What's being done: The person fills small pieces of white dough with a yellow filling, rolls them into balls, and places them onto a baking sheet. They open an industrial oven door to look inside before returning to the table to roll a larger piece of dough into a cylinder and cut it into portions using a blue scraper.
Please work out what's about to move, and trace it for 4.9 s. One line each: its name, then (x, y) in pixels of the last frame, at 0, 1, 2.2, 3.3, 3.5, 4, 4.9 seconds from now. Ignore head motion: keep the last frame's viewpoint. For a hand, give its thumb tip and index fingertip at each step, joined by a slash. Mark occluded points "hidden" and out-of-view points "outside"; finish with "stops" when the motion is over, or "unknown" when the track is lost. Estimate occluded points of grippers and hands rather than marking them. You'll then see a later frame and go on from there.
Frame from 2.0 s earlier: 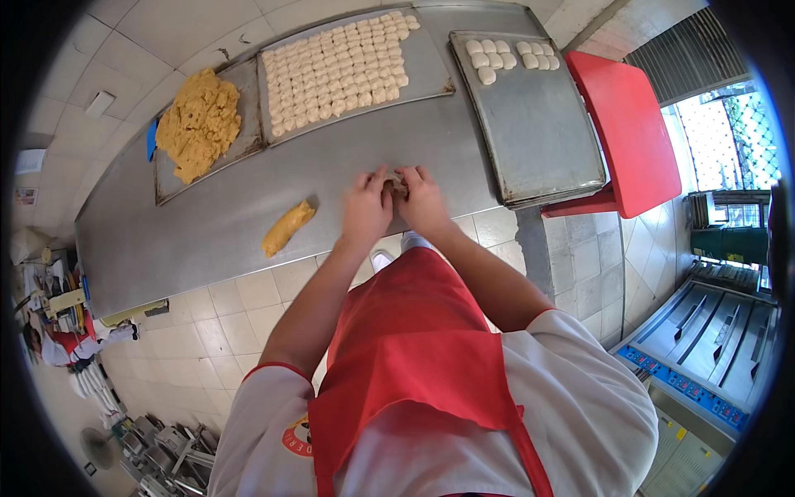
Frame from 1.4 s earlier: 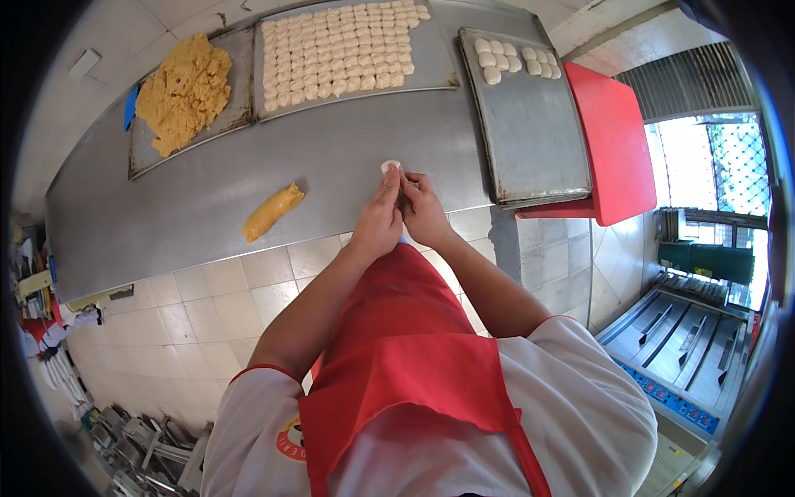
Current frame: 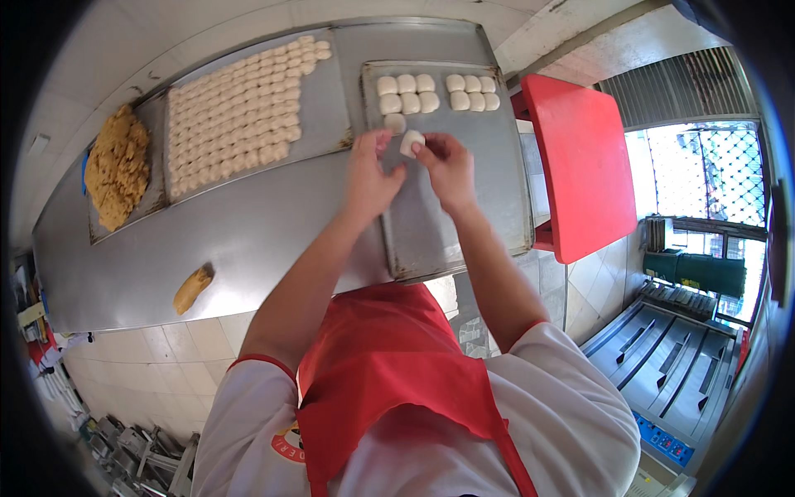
steel oven door with bar handle: (667, 367) (667, 367) (667, 367) (685, 361) (682, 363) (681, 362) (657, 351)
left hand: (399, 159)/(389, 134) (412, 117)/(409, 85) (647, 281)/(654, 272) (664, 258)/(661, 257) (681, 267)/(680, 266) (656, 265)/(654, 261) (669, 340)/(668, 337)
right hand: (412, 148)/(419, 139) (527, 224)/(534, 214) (647, 352)/(646, 351) (696, 370)/(693, 364) (693, 371)/(690, 365) (694, 372)/(692, 365) (705, 440)/(707, 439)

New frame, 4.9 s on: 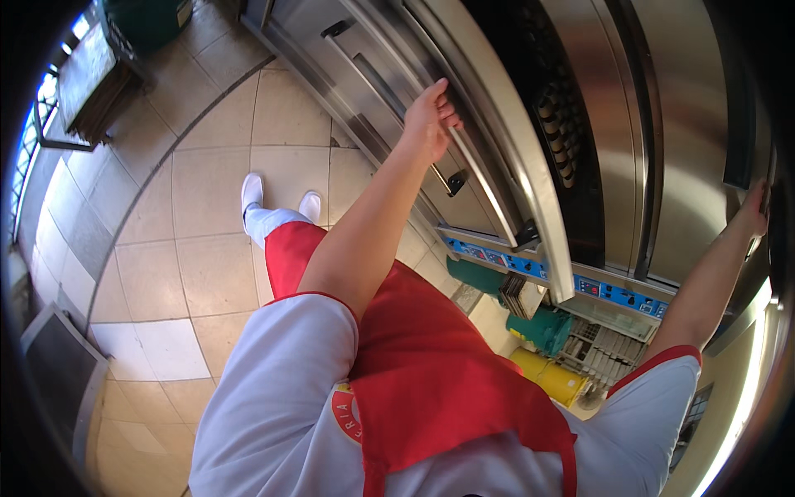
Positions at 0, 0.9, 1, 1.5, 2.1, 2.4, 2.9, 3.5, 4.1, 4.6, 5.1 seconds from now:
steel oven door with bar handle: (460, 106) (407, 121) (433, 96) (555, 71) (577, 350) stops
left hand: (441, 77)/(433, 99) (396, 113)/(398, 122) (428, 92)/(427, 106) (508, 36)/(511, 46) (472, 111)/(464, 111) (432, 262)/(437, 249) (486, 377)/(486, 369) (492, 412)/(490, 405) (497, 440)/(496, 435) (491, 454)/(488, 452) (487, 474)/(484, 477)

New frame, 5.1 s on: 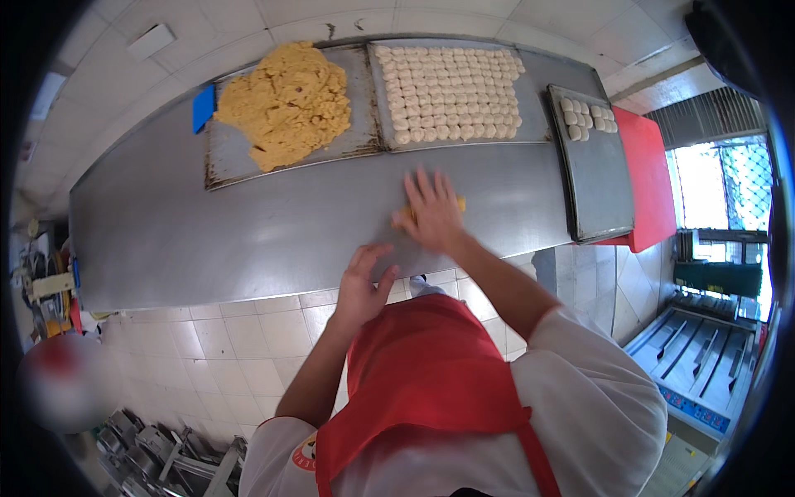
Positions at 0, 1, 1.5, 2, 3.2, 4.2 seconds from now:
log of yellow filling: (430, 211) (440, 222) (386, 216) (397, 212) stops
small lump of yellow filling: hidden hidden hidden hidden (504, 152) (478, 209)
left hand: (392, 269)/(388, 246) (441, 238)/(421, 201) (394, 229)/(383, 209) (423, 214)/(420, 192) (513, 146)/(503, 139) (467, 191)/(480, 195)
right hand: (399, 216)/(412, 177) (445, 239)/(440, 203) (466, 209)/(479, 178) (428, 206)/(429, 189) (509, 104)/(502, 76) (511, 178)/(511, 163)

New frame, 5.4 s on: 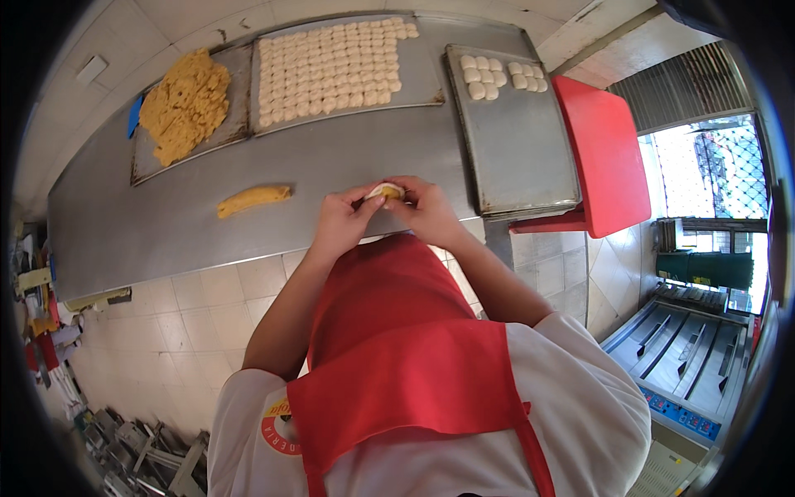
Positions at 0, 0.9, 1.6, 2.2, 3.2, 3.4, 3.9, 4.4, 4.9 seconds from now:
white dough piece: (381, 190) (383, 182) (394, 183) (404, 183) (496, 95) stops
left hand: (381, 200)/(381, 182) (370, 198)/(375, 164) (334, 168)/(333, 150) (402, 193)/(401, 177) (485, 120)/(488, 97) (443, 132)/(444, 103) (275, 222)/(270, 195) (282, 198)/(275, 179) (283, 147)/(301, 153)
right hand: (390, 199)/(387, 181) (383, 190)/(382, 168) (361, 156)/(357, 139) (413, 193)/(412, 176) (495, 101)/(500, 96) (491, 116)/(497, 99) (428, 115)/(431, 100) (275, 189)/(280, 176) (300, 143)/(295, 121)

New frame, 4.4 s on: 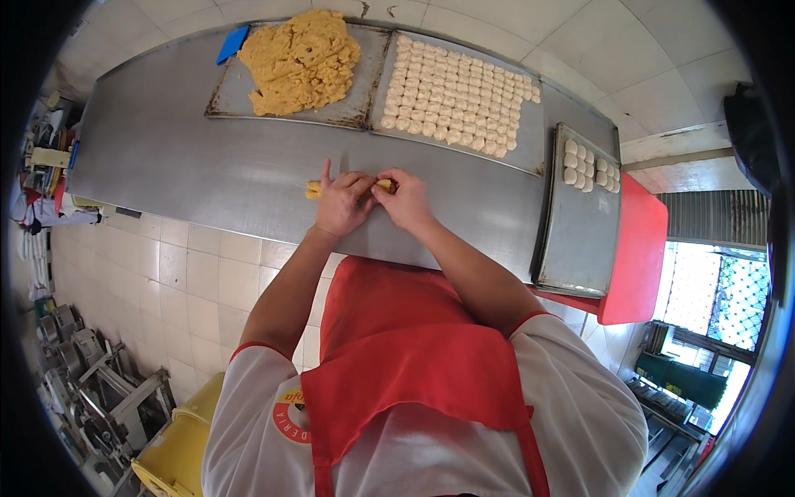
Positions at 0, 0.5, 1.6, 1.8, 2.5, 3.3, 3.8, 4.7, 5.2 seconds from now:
small lump of yellow filling: (386, 185) (411, 195) (417, 214) (447, 224) (488, 227) (464, 230) (476, 223) hidden hidden
white dough piece: hidden hidden (500, 224) (500, 224) (503, 229) (474, 226) (490, 221) (477, 233) (477, 226)
left hand: (375, 200)/(377, 180) (413, 161)/(423, 173) (418, 192)/(427, 203) (445, 197)/(451, 208) (484, 235)/(491, 215) (467, 230)/(471, 218) (472, 226)/(479, 211) (445, 203)/(450, 184) (466, 228)/(471, 210)
right hand: (373, 190)/(380, 177) (436, 169)/(439, 146) (491, 220)/(502, 220) (500, 196)/(516, 186) (490, 241)/(502, 223) (478, 236)/(479, 216) (482, 232)/(486, 218) (472, 203)/(474, 185) (474, 238)/(480, 220)

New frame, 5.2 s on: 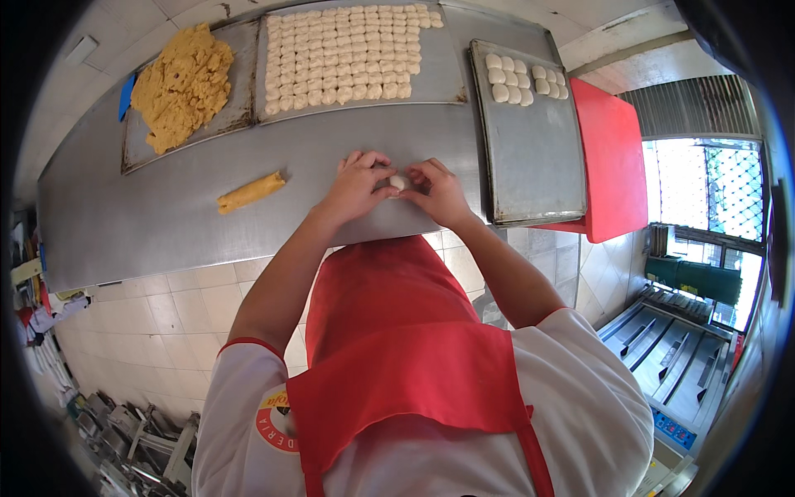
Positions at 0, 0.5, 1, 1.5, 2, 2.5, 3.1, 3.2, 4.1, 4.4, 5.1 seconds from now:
white dough piece: (397, 181) (498, 141) (540, 103) (543, 103) stops
small lump of yellow filling: hidden hidden hidden hidden (273, 177) (307, 152) (292, 172) (309, 182) (397, 174) (394, 187) (401, 180)
white dough piece: hidden hidden hidden hidden hidden hidden (406, 107) (396, 155) (407, 171) (392, 181) (393, 173)
left hand: (391, 187)/(392, 166) (494, 154)/(484, 134) (533, 118)/(523, 96) (389, 135)/(380, 103) (275, 195)/(265, 179) (286, 186)/(268, 161) (308, 166)/(311, 155) (310, 163)/(316, 157) (389, 179)/(393, 152) (394, 199)/(392, 164) (394, 177)/(392, 165)
right hand: (404, 194)/(405, 172) (501, 146)/(511, 140) (539, 104)/(545, 103) (525, 112)/(541, 89) (277, 183)/(279, 165) (294, 162)/(299, 154) (404, 117)/(408, 105) (395, 156)/(402, 146) (405, 181)/(408, 162) (400, 191)/(402, 171) (402, 188)/(397, 164)

